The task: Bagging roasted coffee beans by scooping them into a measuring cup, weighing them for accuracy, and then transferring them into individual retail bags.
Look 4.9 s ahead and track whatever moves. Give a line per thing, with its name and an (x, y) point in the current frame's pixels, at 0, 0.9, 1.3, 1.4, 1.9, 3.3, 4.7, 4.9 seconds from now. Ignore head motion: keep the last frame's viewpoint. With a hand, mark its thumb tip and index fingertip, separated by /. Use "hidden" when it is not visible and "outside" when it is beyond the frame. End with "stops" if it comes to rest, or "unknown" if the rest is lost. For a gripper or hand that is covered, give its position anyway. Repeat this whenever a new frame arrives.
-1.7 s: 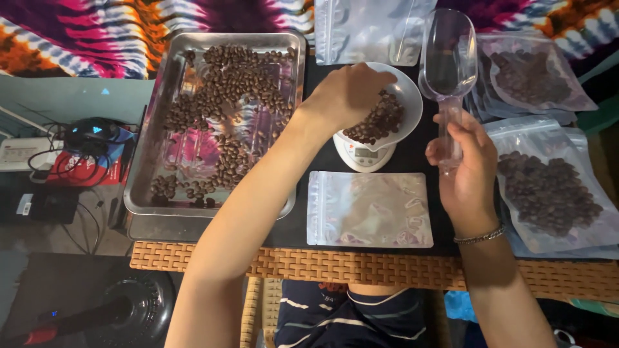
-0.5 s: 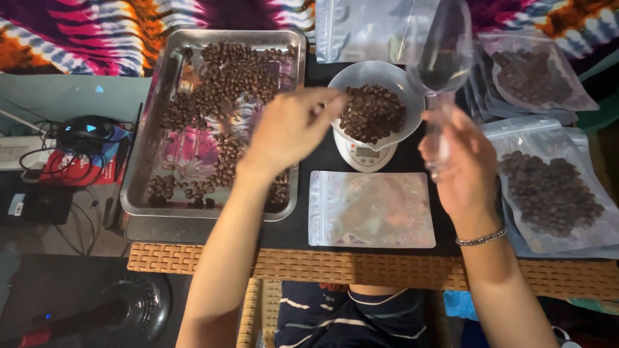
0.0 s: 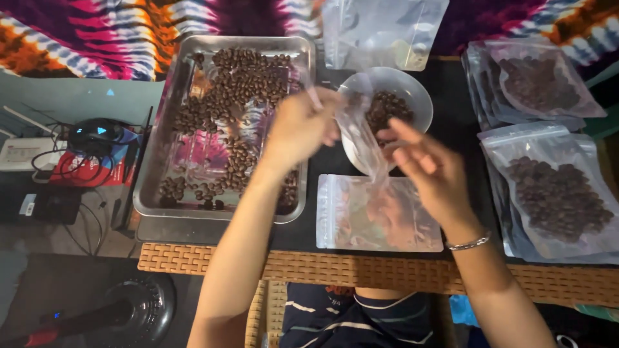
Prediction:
clear plastic scoop: (348, 121) (254, 110) (254, 110) (254, 110) (254, 110) (254, 110) (270, 74) (250, 71)
left hand: (332, 103)/(341, 98) (261, 99)/(229, 101) (323, 91)/(325, 85) (363, 119)/(359, 108) (358, 119)/(363, 111) (261, 118)/(246, 136) (287, 95)/(283, 107) (269, 88)/(268, 100)
right hand: (395, 153)/(395, 121) (437, 135)/(398, 105) (439, 146)/(397, 114) (449, 143)/(406, 111) (456, 133)/(431, 103) (468, 167)/(453, 126) (361, 199)/(358, 168) (385, 199)/(378, 175)

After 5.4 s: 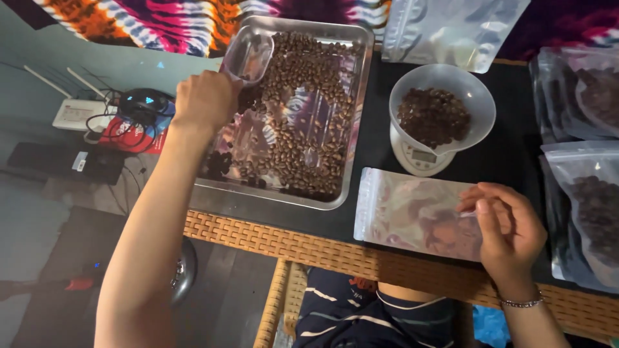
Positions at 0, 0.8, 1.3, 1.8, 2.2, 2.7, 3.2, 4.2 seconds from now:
left hand: (242, 79)/(220, 100) (243, 89)/(227, 78) (293, 168)/(255, 143) (330, 121)/(314, 116) (330, 187)/(327, 185) (329, 90)/(323, 85) (294, 198)/(286, 194) (331, 85)/(332, 73)
right hand: (481, 203)/(481, 188) (467, 206)/(456, 196) (457, 209)/(448, 201) (461, 209)/(453, 199) (459, 210)/(451, 199) (458, 213)/(450, 201) (454, 214)/(448, 203) (458, 210)/(454, 198)

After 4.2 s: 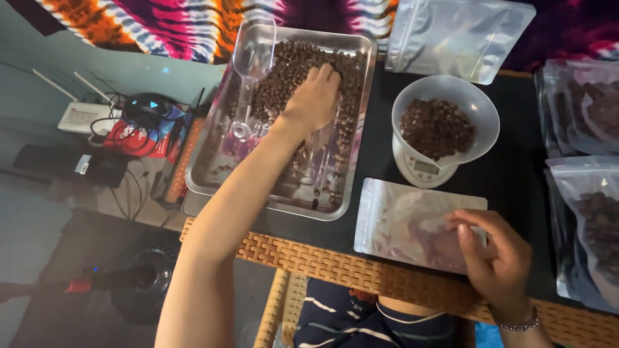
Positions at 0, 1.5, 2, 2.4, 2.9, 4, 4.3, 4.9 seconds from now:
silver and clear zip pouch: (420, 225) (431, 223) (416, 248) (431, 232) (421, 263) (423, 261) (416, 267) (439, 280)
left hand: (334, 95)/(336, 83) (389, 196)/(383, 171) (419, 211)/(417, 197) (445, 194)/(440, 199) (445, 222)/(439, 221) (437, 230)/(449, 215) (433, 236)/(446, 225) (434, 235)/(447, 231)
right hand: (461, 227)/(457, 214) (505, 228)/(505, 220) (444, 223)/(451, 193) (472, 212)/(484, 199) (458, 232)/(462, 209) (447, 230)/(448, 235) (443, 244)/(437, 240) (453, 234)/(436, 210)

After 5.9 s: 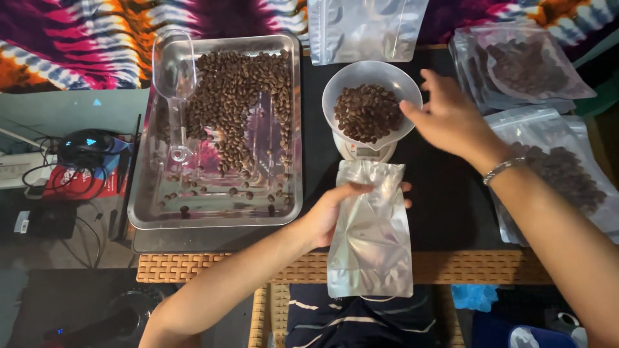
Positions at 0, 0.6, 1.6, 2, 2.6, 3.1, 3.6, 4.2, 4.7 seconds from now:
translucent measuring cup with spout: (371, 103) (374, 103) (387, 109) (393, 111) (390, 115) (397, 116) (395, 118) (394, 118) (390, 121)
left hand: (376, 183)/(402, 178) (368, 179)/(403, 174) stops
right hand: (401, 106)/(421, 74) (420, 115)/(410, 88) (437, 123)/(447, 99) (442, 125)/(457, 102) (441, 126)/(461, 109) (448, 127)/(465, 104) (446, 124)/(465, 102) (444, 125)/(467, 107) (441, 128)/(465, 110)

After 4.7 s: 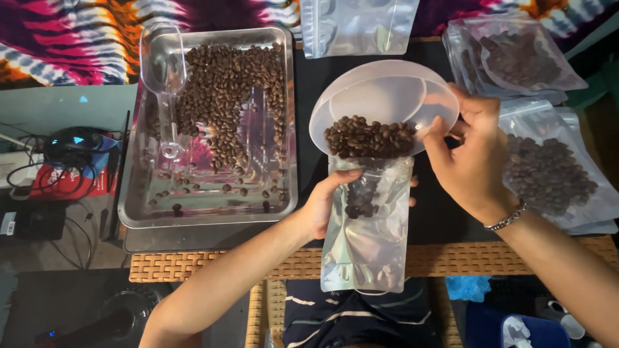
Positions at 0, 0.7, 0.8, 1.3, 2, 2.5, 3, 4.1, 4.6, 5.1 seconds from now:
translucent measuring cup with spout: (384, 111) (386, 110) (388, 110) (389, 109) (391, 109) (394, 107) (395, 107) (396, 94) (370, 97) (364, 100)
left hand: (361, 173)/(406, 169) (347, 153)/(402, 163) (338, 148)/(403, 162) (323, 142)/(398, 151) (327, 144)/(394, 148) (330, 145)/(398, 153) (329, 143)/(396, 150) (329, 143)/(398, 158) (318, 139)/(397, 160) (318, 141)/(393, 149)
right hand: (436, 119)/(459, 100) (436, 118)/(462, 103) (438, 116)/(464, 101) (445, 118)/(463, 92) (446, 119)/(467, 94) (448, 119)/(473, 91) (449, 120)/(476, 96) (438, 115)/(451, 90) (411, 108)/(414, 90) (403, 126)/(403, 104)

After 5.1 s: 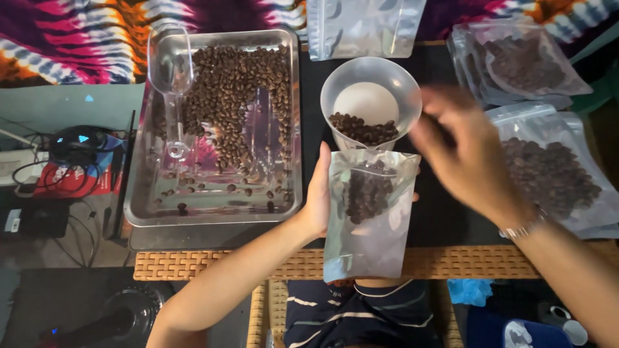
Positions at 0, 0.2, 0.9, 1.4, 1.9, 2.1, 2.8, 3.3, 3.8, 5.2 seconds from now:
translucent measuring cup with spout: (370, 102) (370, 102) (370, 102) (370, 102) (370, 102) (370, 102) (370, 102) (372, 103) (392, 91) (406, 105)
silver and clear zip pouch: (369, 216) (368, 216) (359, 235) (361, 230) (362, 222) (366, 221) (371, 221) stops
left hand: (325, 141)/(400, 150) (331, 145)/(389, 145) (351, 173)/(397, 177) (365, 187)/(405, 201) (363, 166)/(399, 183) (366, 162)/(403, 179) (363, 167)/(401, 178) (375, 162)/(392, 179) (371, 161)/(390, 180) (359, 150)/(394, 177)
right hand: (410, 128)/(410, 106) (390, 175)/(395, 160) (377, 185)/(388, 193) (389, 168)/(372, 152) (407, 195)/(402, 187) (415, 171)/(413, 165) (396, 126)/(390, 125) (398, 122)/(407, 103) (440, 112)/(434, 83) (441, 127)/(442, 100)

